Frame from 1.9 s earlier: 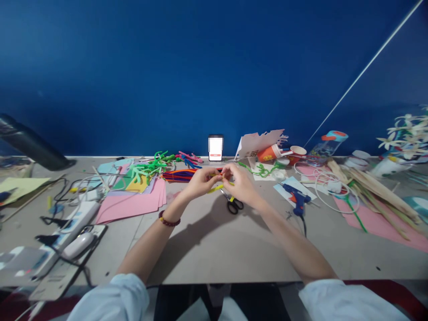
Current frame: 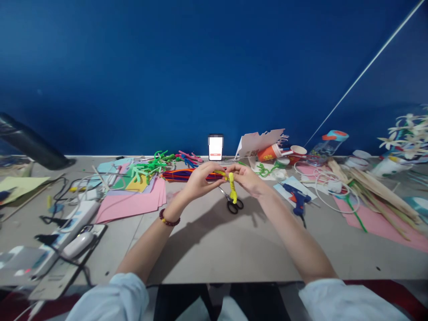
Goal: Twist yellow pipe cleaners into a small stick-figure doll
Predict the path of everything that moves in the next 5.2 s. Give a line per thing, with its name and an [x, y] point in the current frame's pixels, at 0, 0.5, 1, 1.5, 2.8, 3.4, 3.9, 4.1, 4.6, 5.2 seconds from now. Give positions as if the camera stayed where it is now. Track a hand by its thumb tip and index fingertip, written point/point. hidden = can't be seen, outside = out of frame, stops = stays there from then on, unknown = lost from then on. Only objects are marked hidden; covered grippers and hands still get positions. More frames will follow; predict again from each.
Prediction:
yellow pipe-cleaner doll: [232, 185] [234, 185] [231, 180] [221, 178] [230, 169] stops
left hand: [226, 182]/[225, 172] [222, 176]/[220, 176] [221, 176]/[220, 176] [222, 171]/[218, 175] [221, 178]/[224, 176] [221, 172]/[221, 172] stops

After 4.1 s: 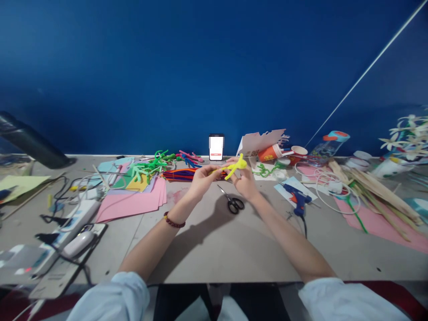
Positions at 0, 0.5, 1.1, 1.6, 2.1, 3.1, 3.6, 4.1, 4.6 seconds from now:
yellow pipe-cleaner doll: [235, 167] [232, 165] [233, 168] [232, 170] [232, 167] [226, 165] [215, 166] stops
left hand: [224, 170]/[222, 171] [222, 176]/[224, 173] [223, 173]/[223, 175] [222, 175]/[222, 177] [227, 178]/[227, 179] [223, 172]/[220, 174] [220, 167]/[218, 170] stops

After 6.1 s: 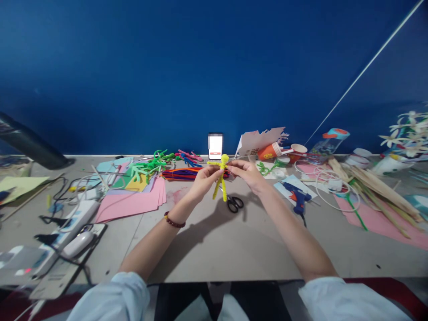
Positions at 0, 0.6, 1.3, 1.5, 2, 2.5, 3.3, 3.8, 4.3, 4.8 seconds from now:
left hand: [225, 170]/[225, 168] [224, 170]/[219, 165] [225, 173]/[221, 174] [225, 175]/[223, 174] [223, 168]/[218, 166] [219, 169]/[219, 166] [221, 174]/[226, 166] [221, 169]/[221, 164] [219, 166]/[217, 164] [225, 171]/[222, 168]
right hand: [228, 167]/[226, 166] [228, 167]/[225, 167] [227, 171]/[228, 175] [226, 171]/[226, 176] [225, 168]/[223, 168] [221, 169]/[223, 170] [226, 167]/[226, 166] [224, 168]/[224, 166] [222, 170]/[220, 168] [227, 166]/[226, 164]

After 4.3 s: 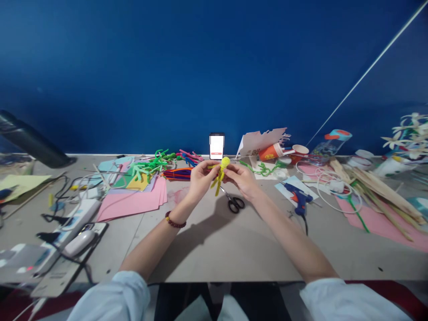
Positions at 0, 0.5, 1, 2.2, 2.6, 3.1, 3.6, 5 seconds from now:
left hand: [221, 166]/[218, 164] [226, 171]/[224, 168] [226, 173]/[224, 169] [217, 169]/[220, 170] [218, 171]/[221, 173] [217, 171]/[220, 171] [216, 171]/[222, 169] [228, 176]/[223, 178]
right hand: [223, 170]/[221, 168] [228, 166]/[228, 164] [230, 165]/[231, 164] [229, 169]/[227, 159] [230, 167]/[227, 161] [228, 170]/[228, 160] [228, 166]/[227, 166] [225, 169]/[226, 169]

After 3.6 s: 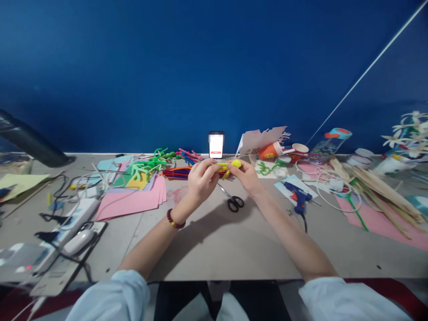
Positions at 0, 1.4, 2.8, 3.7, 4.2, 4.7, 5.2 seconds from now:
yellow pipe-cleaner doll: [225, 167] [227, 167] [228, 168] [210, 162] [183, 157] stops
bundle of multicolored pipe cleaners: [183, 173] [183, 173] [183, 173] [183, 173] [183, 173] [199, 173] [199, 176]
left hand: [216, 170]/[221, 167] [228, 174]/[222, 177] [229, 175]/[229, 176] [212, 163]/[212, 168] [186, 157]/[188, 157] [197, 175]/[202, 171] [208, 177]/[208, 173]
right hand: [228, 165]/[226, 165] [224, 168]/[225, 168] [229, 162]/[231, 157] [225, 166]/[226, 162] [227, 168]/[225, 166] [228, 175]/[226, 166] [227, 177]/[226, 173]

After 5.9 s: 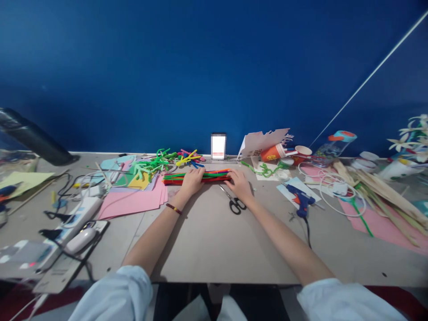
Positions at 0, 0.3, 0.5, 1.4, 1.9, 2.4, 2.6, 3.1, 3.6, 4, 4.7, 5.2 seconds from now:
red pipe cleaner: hidden [207, 172] [219, 169] [246, 139] [226, 169] [217, 195] [214, 198] [218, 200] [222, 204] [215, 221] [210, 227] [208, 226]
left hand: [202, 180]/[206, 171] [202, 180]/[207, 172] [203, 180]/[206, 172] [204, 173]/[205, 167] [200, 163]/[207, 169] [211, 169]/[215, 169] [218, 173]/[222, 172] [227, 177]/[227, 184] [225, 172]/[230, 179] [219, 187]/[225, 189] [222, 193]/[222, 199] [221, 193]/[220, 196]
right hand: [226, 180]/[224, 178] [235, 174]/[232, 175] [249, 166]/[247, 167] [276, 145]/[276, 144] [254, 167]/[253, 168] [241, 184]/[238, 187] [234, 177]/[233, 178] [229, 172]/[229, 169] [227, 173]/[225, 172] [222, 185]/[220, 183] [221, 190]/[222, 189] [222, 191]/[221, 191]

